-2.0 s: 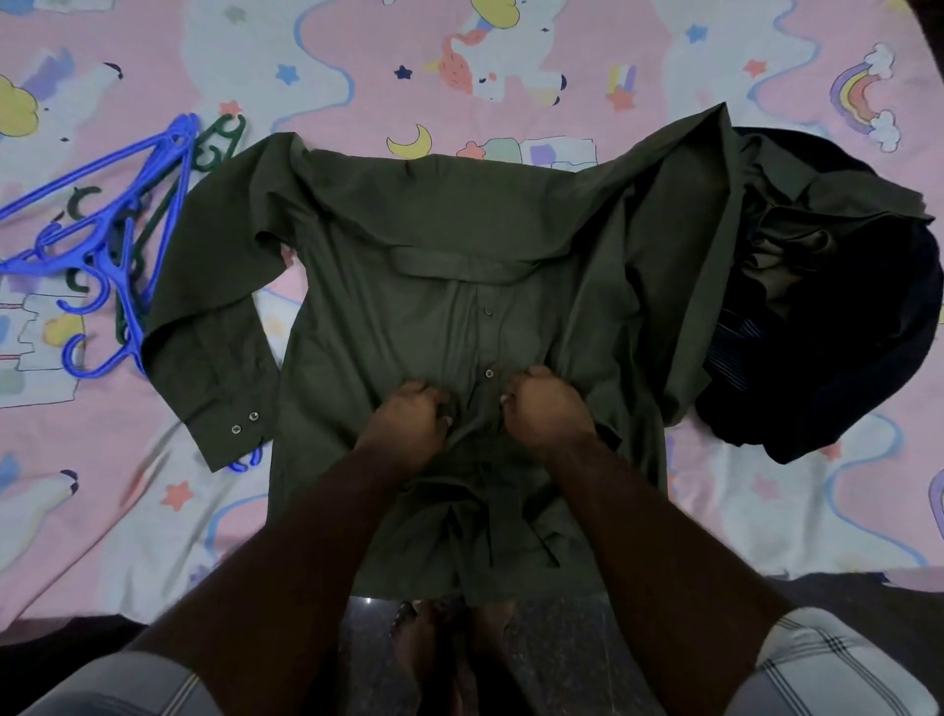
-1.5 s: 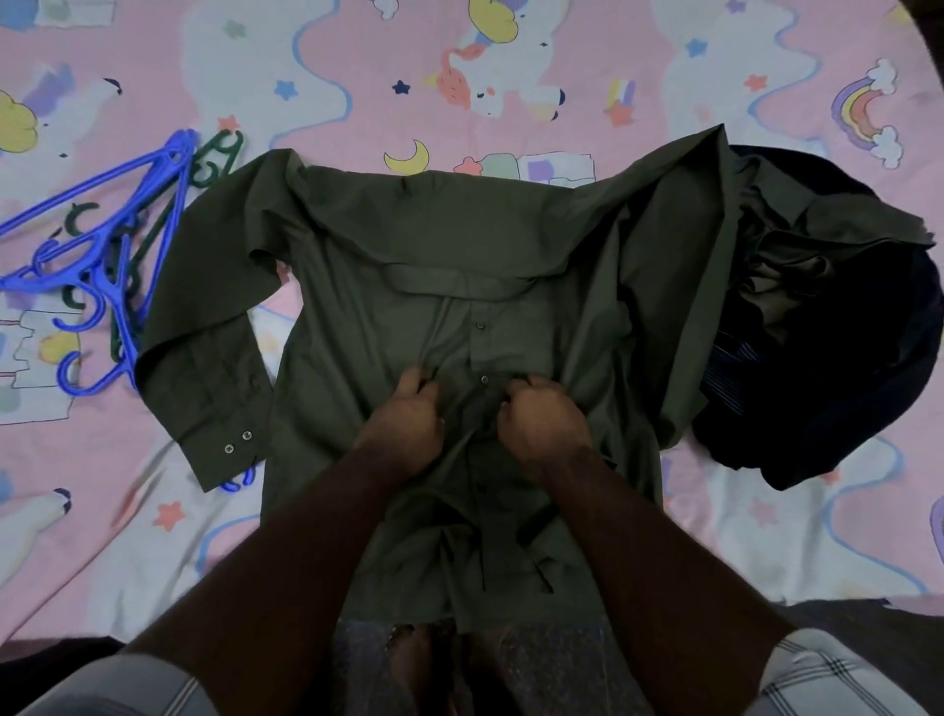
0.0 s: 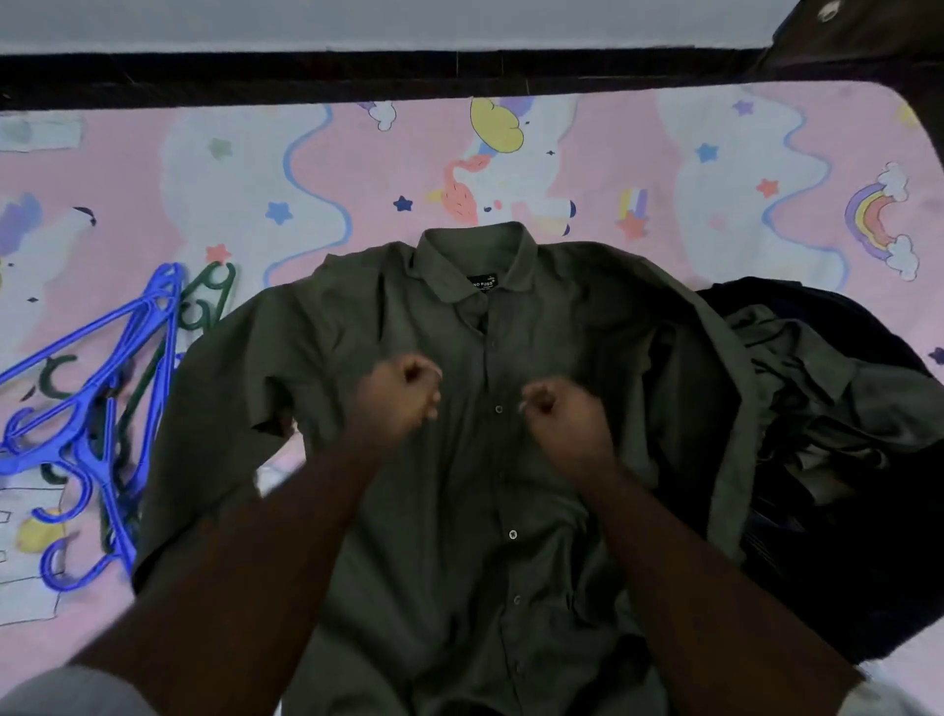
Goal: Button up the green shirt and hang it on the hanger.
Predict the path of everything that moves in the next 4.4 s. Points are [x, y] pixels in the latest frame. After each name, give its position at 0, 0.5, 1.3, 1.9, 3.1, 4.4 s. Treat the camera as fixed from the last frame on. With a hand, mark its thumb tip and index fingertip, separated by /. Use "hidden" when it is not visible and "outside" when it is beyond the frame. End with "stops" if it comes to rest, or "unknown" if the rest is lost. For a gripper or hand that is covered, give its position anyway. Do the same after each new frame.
olive green button-up shirt: [479, 465] [488, 498] [489, 494] [484, 478] [472, 428] [486, 440]
blue plastic hanger: hidden hidden hidden [478, 267] [475, 214] [472, 235]
left hand: [433, 373]/[439, 385] [450, 489]/[448, 510] [411, 442]/[404, 431] [405, 413]/[406, 407] [420, 355]/[417, 327] [452, 326]/[446, 312]
right hand: [526, 406]/[523, 397] [530, 513]/[521, 497] [540, 489]/[536, 425] [556, 434]/[548, 391] [492, 233]/[494, 211] [540, 256]/[550, 271]

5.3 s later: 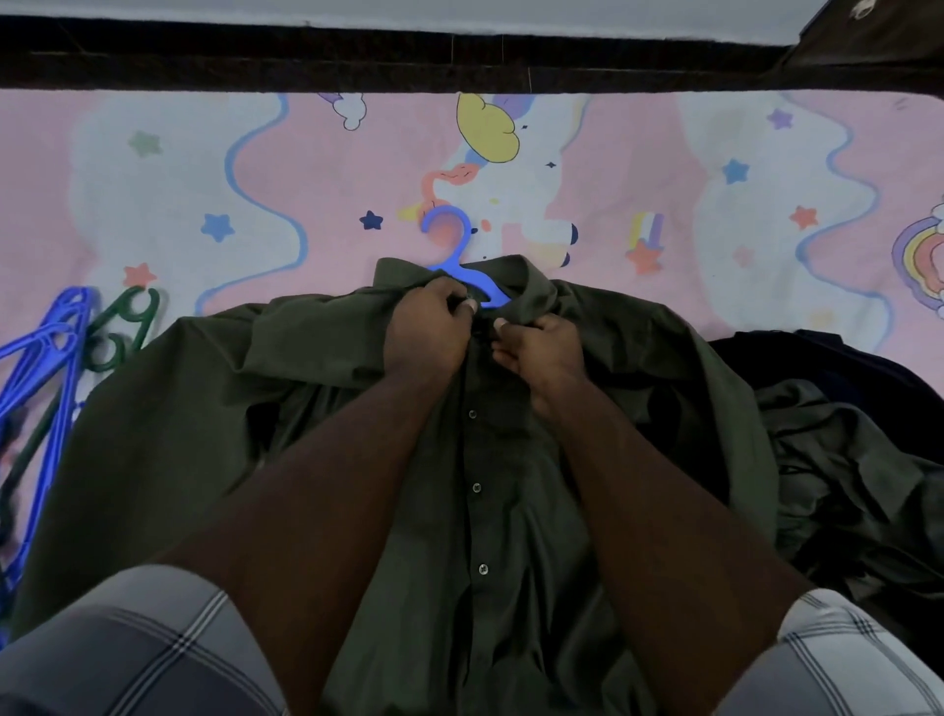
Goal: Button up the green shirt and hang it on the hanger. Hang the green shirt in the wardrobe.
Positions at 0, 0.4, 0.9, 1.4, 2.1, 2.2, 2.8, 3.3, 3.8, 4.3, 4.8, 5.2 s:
olive green button-up shirt: [472, 502] [475, 503] [466, 510] [466, 515] [473, 507] [469, 507] [456, 516] hidden hidden hidden hidden hidden
blue plastic hanger: [460, 273] [460, 273] [460, 273] [460, 273] [449, 272] [448, 274] [455, 201] hidden hidden hidden hidden hidden
left hand: [468, 299]/[465, 298] [468, 308]/[466, 312] [454, 328]/[460, 322] [454, 333]/[454, 329] [461, 353]/[452, 355] [460, 349]/[444, 357] [364, 257]/[342, 200] unknown
right hand: [495, 326]/[499, 326] [490, 323]/[498, 327] [465, 340]/[460, 342] [452, 344]/[460, 350] [474, 276]/[484, 259] [477, 292]/[483, 267] [493, 233]/[485, 193] unknown

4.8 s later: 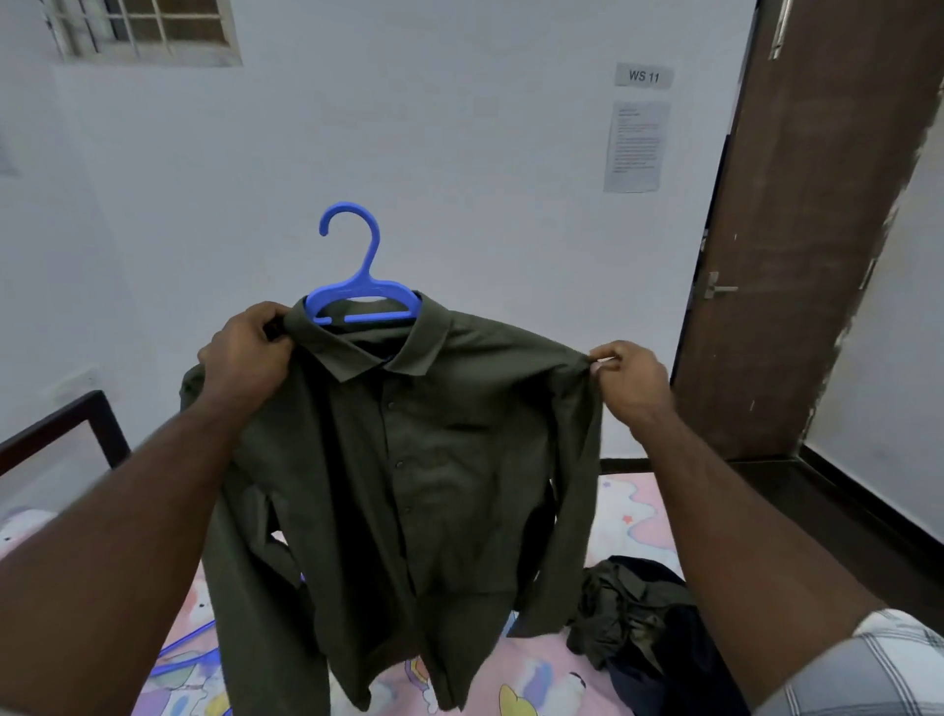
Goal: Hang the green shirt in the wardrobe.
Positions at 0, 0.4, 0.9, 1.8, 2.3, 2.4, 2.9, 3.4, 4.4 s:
olive green button-up shirt: [406, 487] [389, 501] [430, 492] [451, 510] [458, 495] [461, 496] [437, 497] [422, 492] [330, 477]
blue plastic hanger: [361, 286] [364, 287] [429, 281] [435, 296] [451, 289] [452, 291] [439, 301] [385, 290] [257, 244]
left hand: [284, 338]/[301, 321] [283, 335]/[299, 314] [292, 335]/[291, 329] [321, 362]/[334, 352] [302, 360]/[299, 372] [300, 380]/[294, 380] [251, 382]/[257, 400] [295, 341]/[305, 343] [172, 311]/[183, 318]
right hand: [604, 368]/[592, 358] [598, 366]/[578, 344] [509, 326]/[497, 325] [521, 328]/[505, 322] [539, 324]/[523, 323] [539, 324]/[522, 322] [531, 322]/[515, 317] [521, 327]/[511, 328] [516, 301]/[510, 305]

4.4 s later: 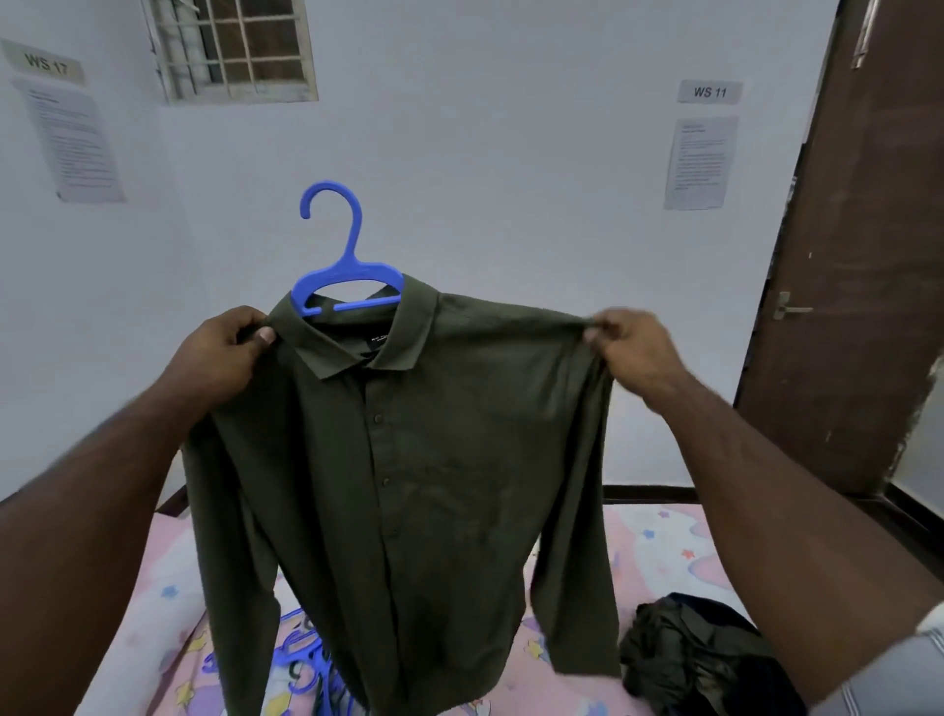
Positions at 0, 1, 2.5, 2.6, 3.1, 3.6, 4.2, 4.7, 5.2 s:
olive green button-up shirt: [406, 495] [440, 491] outside outside hidden hidden hidden hidden hidden
blue plastic hanger: [348, 270] [410, 286] [89, 424] outside hidden hidden hidden hidden hidden
left hand: [271, 331]/[279, 338] [325, 335]/[331, 339] outside unknown
right hand: [591, 326]/[585, 330] [535, 335]/[524, 337] [433, 427]/[409, 411] [393, 457]/[365, 441] outside unknown

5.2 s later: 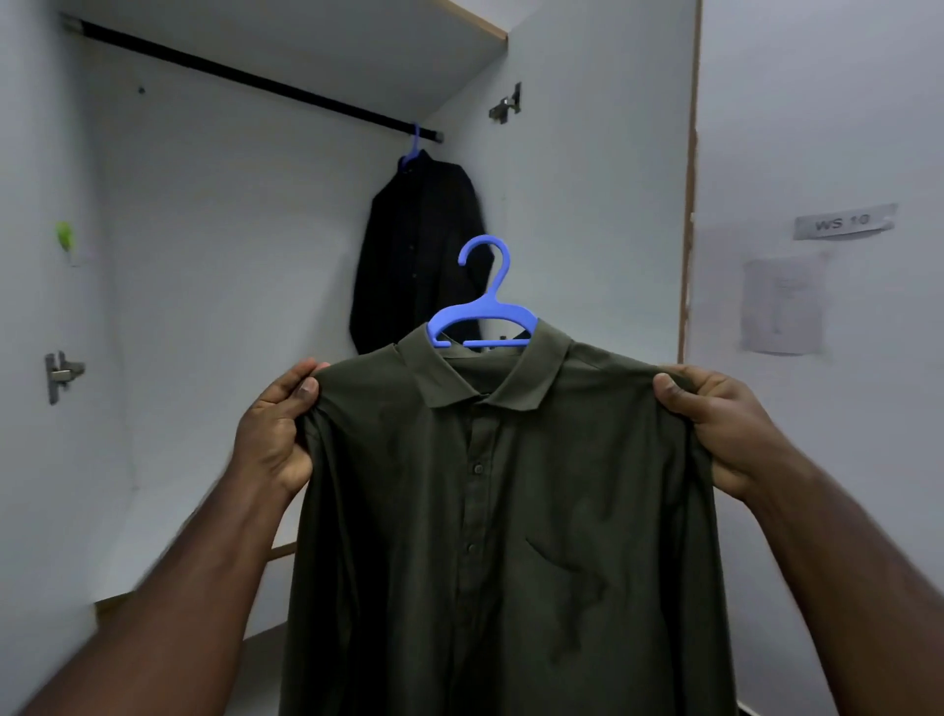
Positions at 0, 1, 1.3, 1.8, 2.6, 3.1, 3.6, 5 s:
olive green button-up shirt: [501, 539] [393, 378] [389, 361] [391, 330] [398, 294] [409, 275] [404, 267] [394, 292]
blue plastic hanger: [485, 307] [383, 236] [380, 237] [380, 224] [387, 179] [398, 152] [389, 151] [387, 137]
left hand: [319, 386]/[318, 364] [271, 293]/[269, 279] [284, 289]/[284, 276] [308, 269]/[294, 259] [381, 249]/[367, 230] [392, 236]/[380, 218] [389, 236]/[378, 218] [408, 300]/[407, 293]
right hand: [657, 381]/[637, 381] [484, 278]/[476, 276] [466, 272]/[461, 271] [449, 253]/[445, 251] [441, 202]/[440, 200] [446, 174]/[451, 175] [437, 168]/[444, 167] [435, 290]/[437, 297]

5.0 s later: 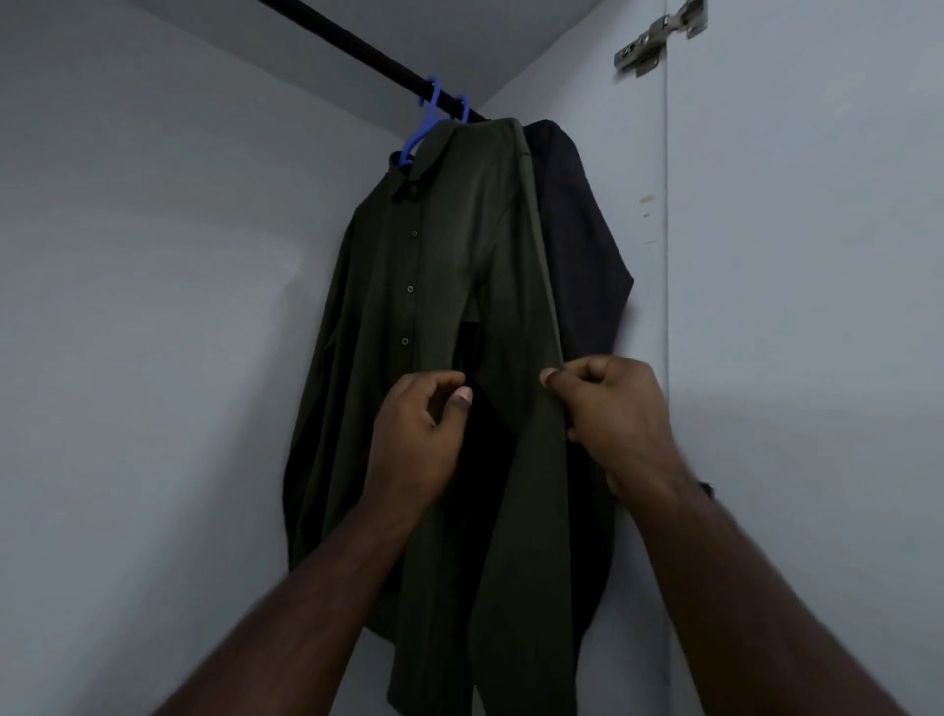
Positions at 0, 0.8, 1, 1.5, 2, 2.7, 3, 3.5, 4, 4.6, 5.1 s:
olive green button-up shirt: [435, 369] [511, 429] [453, 428] [354, 451] [291, 422] [340, 406] [373, 375] [350, 395] [334, 395] [389, 390] [429, 408]
left hand: [463, 389]/[462, 372] [397, 294]/[400, 286] [333, 305]/[332, 279] [359, 261]/[375, 318] [262, 282]/[286, 292] [282, 343]/[275, 329] [362, 319]/[336, 332] [310, 304]/[305, 312] [298, 298]/[298, 311] [335, 272]/[329, 283] [490, 356]/[480, 370]
right hand: [539, 368]/[544, 386] [641, 229]/[642, 250] [569, 281]/[563, 301] [333, 324]/[333, 335] [388, 397]/[375, 409] [372, 437]/[399, 412] [302, 424]/[319, 401] [390, 374]/[412, 388] [370, 394]/[391, 399] [505, 348]/[506, 360] [582, 378]/[580, 395]

